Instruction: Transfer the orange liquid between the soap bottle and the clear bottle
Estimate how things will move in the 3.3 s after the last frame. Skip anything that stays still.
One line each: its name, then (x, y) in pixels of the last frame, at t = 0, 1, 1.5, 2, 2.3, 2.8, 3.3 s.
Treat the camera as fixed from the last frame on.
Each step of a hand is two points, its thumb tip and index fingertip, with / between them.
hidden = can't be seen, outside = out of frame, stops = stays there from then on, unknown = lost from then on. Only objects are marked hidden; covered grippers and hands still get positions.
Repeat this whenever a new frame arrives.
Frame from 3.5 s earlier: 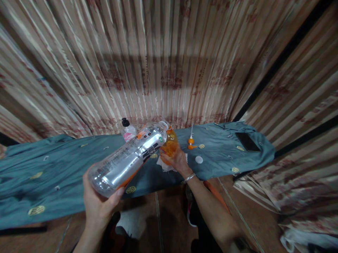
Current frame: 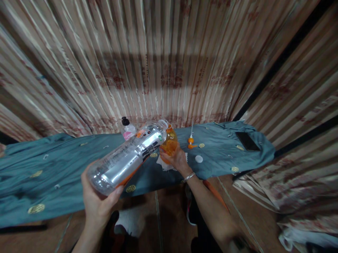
large clear plastic bottle with silver label: (127, 158) (127, 158) (127, 158) (127, 157) (127, 158) (133, 159) (135, 161)
left hand: (123, 182)/(99, 163) (125, 181)/(95, 167) (125, 181)/(95, 167) (126, 181)/(96, 166) (124, 181)/(97, 168) (125, 181)/(102, 165) (129, 185)/(108, 168)

